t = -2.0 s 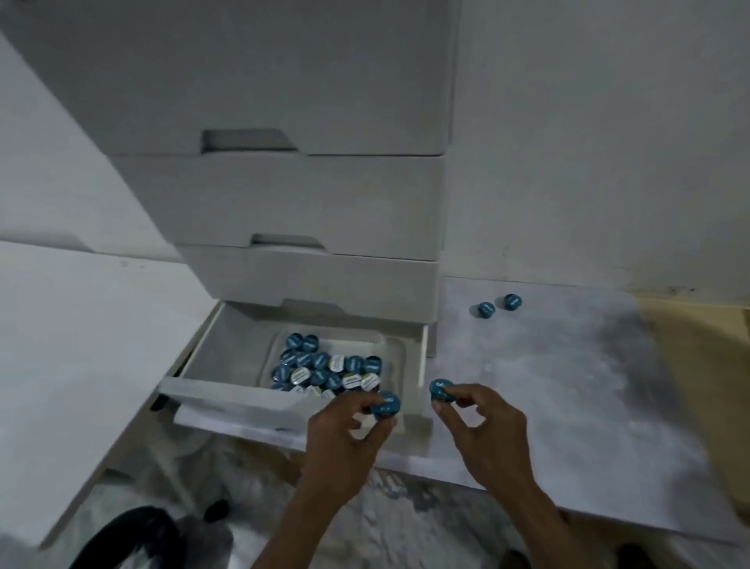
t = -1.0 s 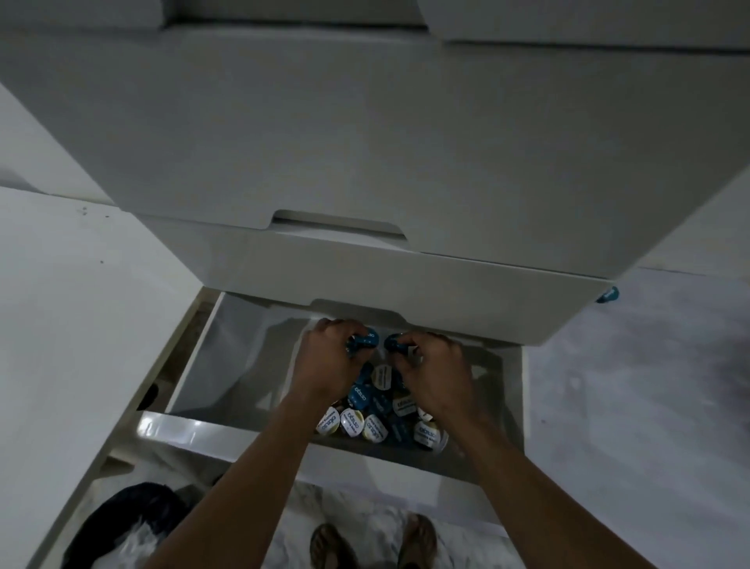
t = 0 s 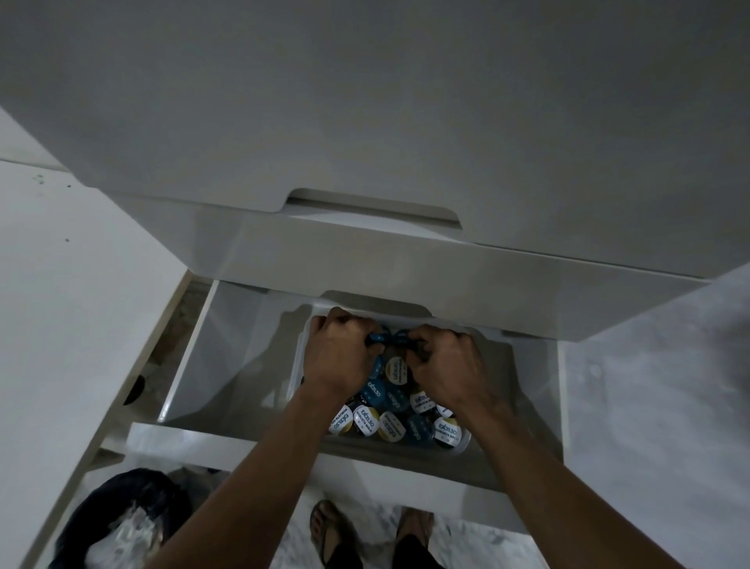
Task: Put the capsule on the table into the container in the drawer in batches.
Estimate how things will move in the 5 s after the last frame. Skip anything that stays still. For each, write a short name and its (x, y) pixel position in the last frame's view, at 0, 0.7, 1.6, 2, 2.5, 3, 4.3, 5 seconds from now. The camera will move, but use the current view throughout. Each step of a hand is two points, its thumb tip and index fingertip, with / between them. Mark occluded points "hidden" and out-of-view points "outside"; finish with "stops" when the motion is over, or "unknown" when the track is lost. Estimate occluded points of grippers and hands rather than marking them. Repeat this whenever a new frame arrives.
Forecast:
blue capsule: (595, 286) (595, 286) (595, 286) (595, 286) (595, 286) (599, 286) (701, 331) (459, 402)
blue capsule: (631, 276) (631, 276) (631, 276) (631, 276) (631, 276) (634, 274) (704, 324) (545, 419)
left hand: (379, 340)/(379, 322) (379, 336)/(379, 323) (391, 379)/(383, 354) (581, 466)/(558, 432) (686, 334)/(667, 311) (619, 299)/(598, 277) (706, 346)/(720, 327) (468, 423)/(462, 407)
right hand: (409, 348)/(407, 334) (408, 341)/(402, 328) (428, 378)/(438, 348) (591, 440)/(602, 409) (737, 313)/(732, 298) (632, 296)/(639, 272) (695, 342)/(707, 324) (537, 445)/(546, 417)

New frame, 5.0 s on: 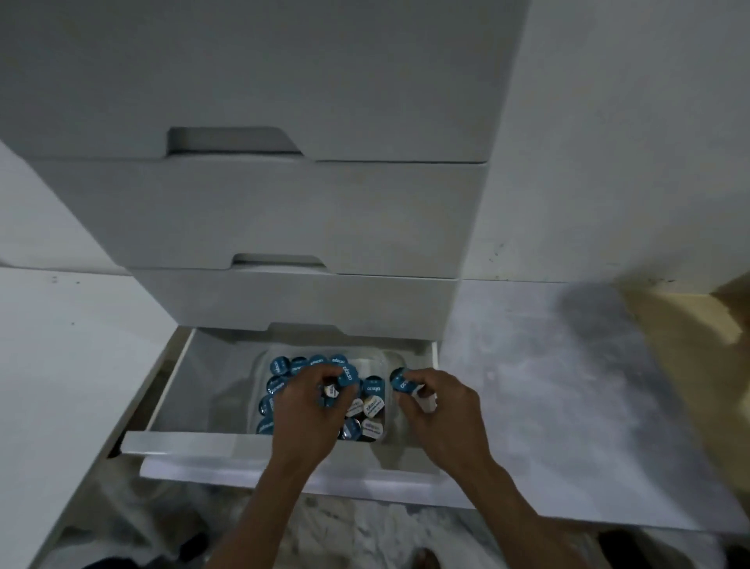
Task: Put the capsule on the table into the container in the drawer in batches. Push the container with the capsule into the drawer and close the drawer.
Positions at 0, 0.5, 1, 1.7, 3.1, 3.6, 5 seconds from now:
blue capsule: (347, 375) (350, 358) (355, 362) (354, 362) (352, 363) hidden (320, 385)
blue capsule: (402, 380) (375, 362) (371, 360) (367, 362) (367, 362) hidden (337, 387)
left hand: (353, 387)/(345, 375) (352, 365)/(352, 357) (344, 365)/(356, 353) (341, 374)/(351, 370) (346, 366)/(351, 368) (342, 366)/(340, 363) (247, 441)/(234, 392)
right hand: (400, 399)/(403, 379) (378, 370)/(375, 360) (373, 364)/(370, 353) (380, 369)/(372, 362) (371, 380)/(368, 366) (366, 369)/(362, 357) (322, 431)/(353, 389)

